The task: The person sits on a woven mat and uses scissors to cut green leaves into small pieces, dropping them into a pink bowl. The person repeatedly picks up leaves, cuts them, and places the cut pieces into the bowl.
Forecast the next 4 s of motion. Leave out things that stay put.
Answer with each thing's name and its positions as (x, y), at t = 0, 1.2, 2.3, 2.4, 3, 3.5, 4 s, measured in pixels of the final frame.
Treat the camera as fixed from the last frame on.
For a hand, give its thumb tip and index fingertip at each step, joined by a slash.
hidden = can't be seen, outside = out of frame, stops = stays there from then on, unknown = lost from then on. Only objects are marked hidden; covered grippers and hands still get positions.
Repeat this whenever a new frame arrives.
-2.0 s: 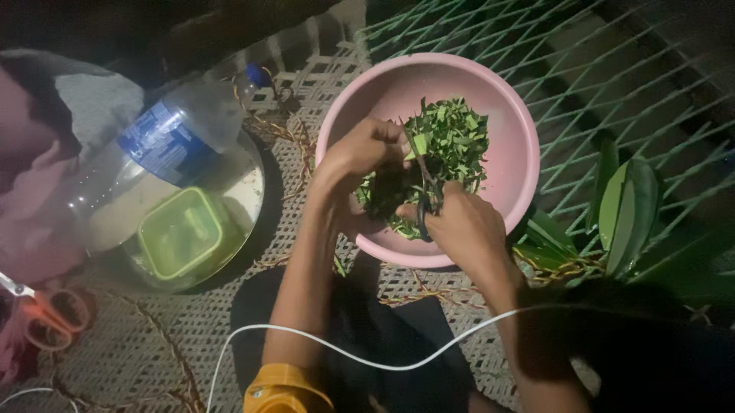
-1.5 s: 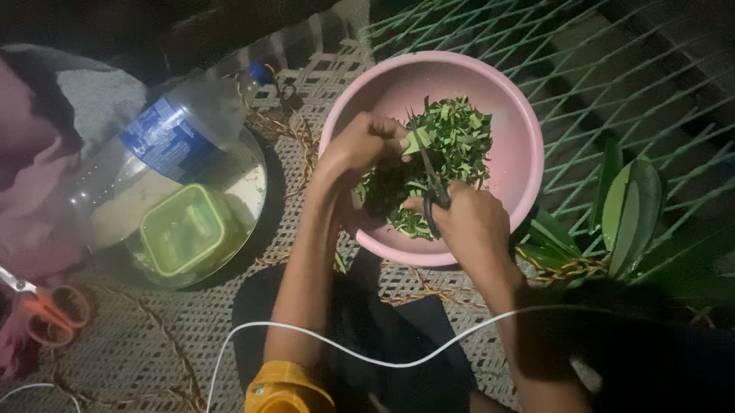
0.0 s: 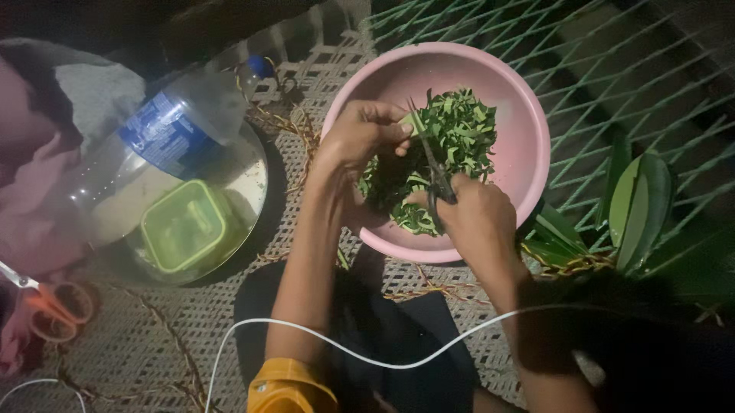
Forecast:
left hand: (408, 129)/(413, 127) (416, 115)/(425, 107) (419, 121)/(420, 122) (415, 122)/(419, 121) (416, 127)/(421, 120) (414, 126)/(417, 122) (410, 124)/(415, 121)
right hand: (407, 198)/(453, 205) (411, 195)/(449, 209) (412, 199)/(462, 208) (415, 195)/(462, 207) (407, 207)/(466, 195) (414, 197)/(463, 207) (409, 209)/(461, 207)

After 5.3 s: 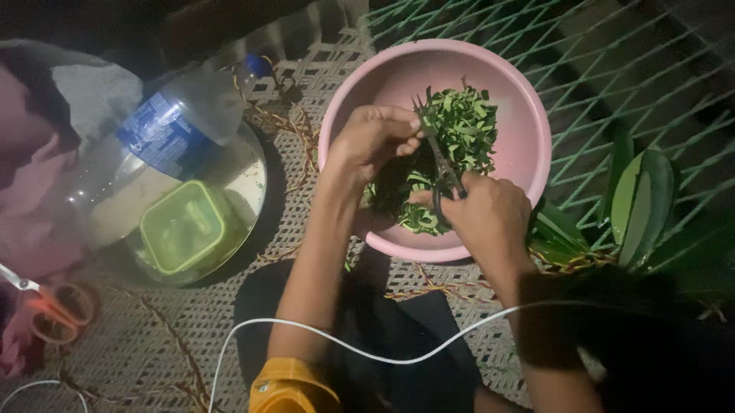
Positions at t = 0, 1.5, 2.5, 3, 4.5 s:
black-handled scissors: (443, 169) (440, 170) (549, 199) (706, 177) (484, 176)
long green leaf: hidden hidden hidden (685, 118) (425, 108)
left hand: (413, 125)/(418, 123) (412, 132)/(418, 131) (405, 129)/(402, 126) (426, 123)/(424, 118) (418, 80)/(425, 129)
right hand: (410, 199)/(466, 207) (405, 206)/(462, 198) (542, 216)/(566, 203) (667, 156)/(690, 148) (457, 197)/(475, 200)

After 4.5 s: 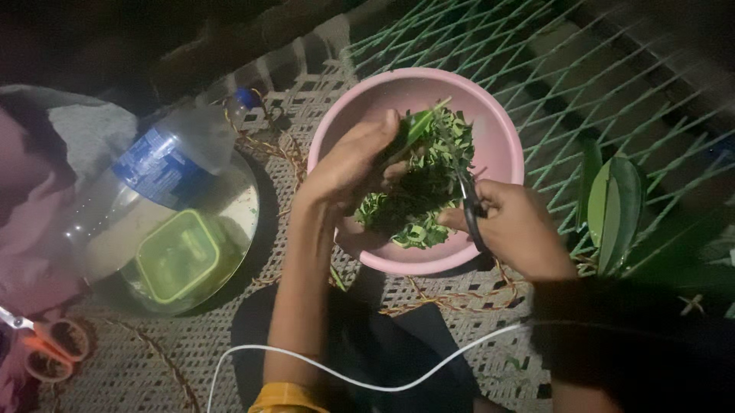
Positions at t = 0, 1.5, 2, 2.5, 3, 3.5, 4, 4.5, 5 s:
black-handled scissors: (467, 195) (441, 187) (443, 189) (439, 191) (437, 190) (434, 190) (424, 195) (421, 201) (420, 199)
long green leaf: (404, 135) (396, 150) (393, 155) (358, 156) (349, 170) (361, 167) (373, 185) stops
left hand: (396, 110)/(406, 155) (404, 155)/(403, 148) (409, 156)/(403, 151) (399, 150)/(399, 147) (392, 159)/(391, 159) (408, 160)/(410, 147) (403, 179)/(403, 177) (392, 175)/(389, 179) (394, 174)/(396, 180)
right hand: (443, 217)/(460, 219) (413, 213)/(458, 216) (414, 214)/(459, 222) (410, 214)/(459, 231) (432, 212)/(455, 214) (400, 223)/(446, 231) (391, 236)/(443, 211) (400, 232)/(450, 226) (396, 235)/(447, 225)

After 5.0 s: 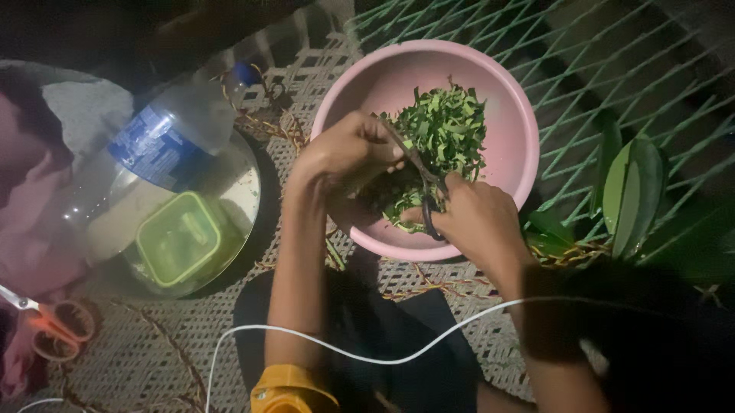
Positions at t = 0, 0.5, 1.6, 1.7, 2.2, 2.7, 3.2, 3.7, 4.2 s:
long green leaf: (374, 163) (378, 157) (389, 150) (392, 150) (392, 148) (390, 153) (394, 153) (394, 146) (385, 135)
left hand: (401, 153)/(403, 160) (390, 157)/(390, 171) (394, 156)/(380, 161) (394, 155)/(382, 164) (389, 152)/(398, 158) (385, 157)/(401, 152) (390, 152)/(397, 159) (390, 149)/(386, 160) (382, 143)/(390, 141)
right hand: (402, 216)/(455, 206) (422, 205)/(453, 199) (409, 205)/(460, 206) (412, 205)/(460, 211) (413, 206)/(455, 216) (411, 212)/(455, 214) (411, 223)/(461, 212) (411, 211)/(459, 207) (410, 208)/(457, 208)

